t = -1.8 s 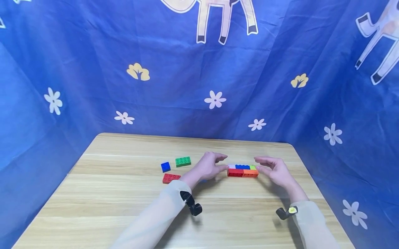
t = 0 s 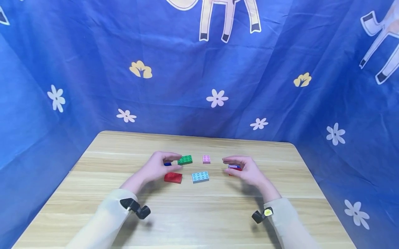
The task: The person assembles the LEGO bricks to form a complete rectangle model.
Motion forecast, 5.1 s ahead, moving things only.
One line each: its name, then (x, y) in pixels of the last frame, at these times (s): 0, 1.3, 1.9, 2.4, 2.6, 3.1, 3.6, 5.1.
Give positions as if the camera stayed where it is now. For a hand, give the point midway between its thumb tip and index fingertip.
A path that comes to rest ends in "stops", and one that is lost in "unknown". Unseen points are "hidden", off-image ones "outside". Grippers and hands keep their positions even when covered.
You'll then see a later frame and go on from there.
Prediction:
light blue rectangular LEGO brick: (200, 177) (200, 177) (199, 176) (196, 176) (195, 176) stops
left hand: (170, 162) (160, 175) stops
right hand: (214, 166) (194, 174) (192, 177) (189, 177) (187, 177) (184, 176) (184, 177) (187, 164)

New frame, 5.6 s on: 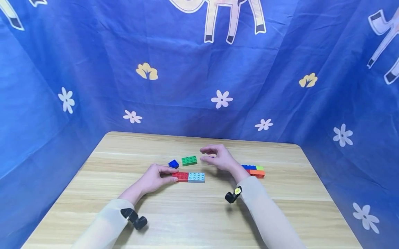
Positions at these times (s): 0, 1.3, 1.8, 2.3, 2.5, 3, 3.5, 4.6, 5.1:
green rectangular LEGO brick: (190, 160) (189, 161) (189, 161) (192, 158) (192, 158) (191, 164) (190, 171) stops
right hand: (189, 155) (182, 159) (182, 161) (184, 159) (184, 159) (183, 165) (181, 172) stops

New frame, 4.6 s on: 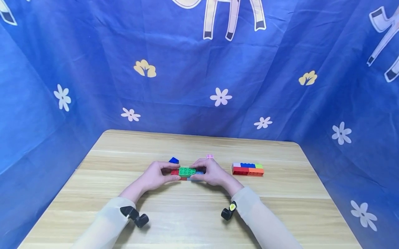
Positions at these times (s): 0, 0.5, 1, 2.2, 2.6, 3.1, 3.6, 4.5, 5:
right hand: (179, 174) (180, 172) (180, 173) (181, 172) (188, 165) (195, 159) stops

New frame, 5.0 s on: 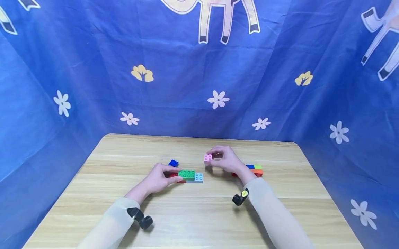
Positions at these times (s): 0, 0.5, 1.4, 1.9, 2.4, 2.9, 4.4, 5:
small pink square LEGO brick: (208, 158) (202, 165) (199, 174) stops
left hand: (172, 175) (172, 175) (172, 175) (172, 175) (172, 176) (172, 175) (171, 173) (163, 161)
right hand: (196, 160) (190, 167) (187, 176) stops

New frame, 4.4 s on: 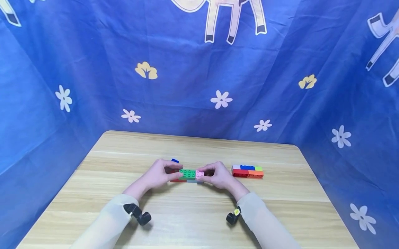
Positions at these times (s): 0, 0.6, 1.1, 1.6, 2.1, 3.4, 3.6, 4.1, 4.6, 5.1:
small dark blue square LEGO brick: (175, 161) (175, 161) (174, 162) (172, 161) (172, 162) (175, 171) stops
left hand: (172, 171) (165, 160) (165, 162) (163, 162) (162, 163) (166, 172) stops

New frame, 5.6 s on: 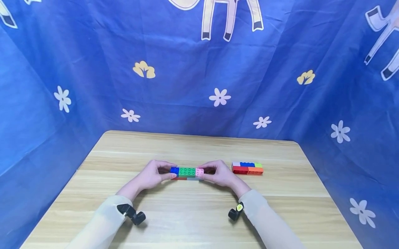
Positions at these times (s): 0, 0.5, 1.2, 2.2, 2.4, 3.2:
red rectangular LEGO brick: (179, 178) (179, 177) (180, 173) (180, 170) stops
light blue rectangular LEGO brick: (194, 178) (195, 177) (196, 173) (196, 170) stops
green rectangular LEGO brick: (187, 172) (188, 170) (188, 167) (188, 164) stops
small pink square LEGO brick: (199, 172) (200, 170) (200, 167) (200, 165) stops
small dark blue square LEGO brick: (175, 171) (175, 169) (176, 166) (176, 164) (176, 163) (177, 161)
left hand: (166, 172) (166, 170) (166, 164) (165, 167) (166, 166) (166, 163)
right hand: (187, 174) (189, 171) (189, 171) (190, 168) stops

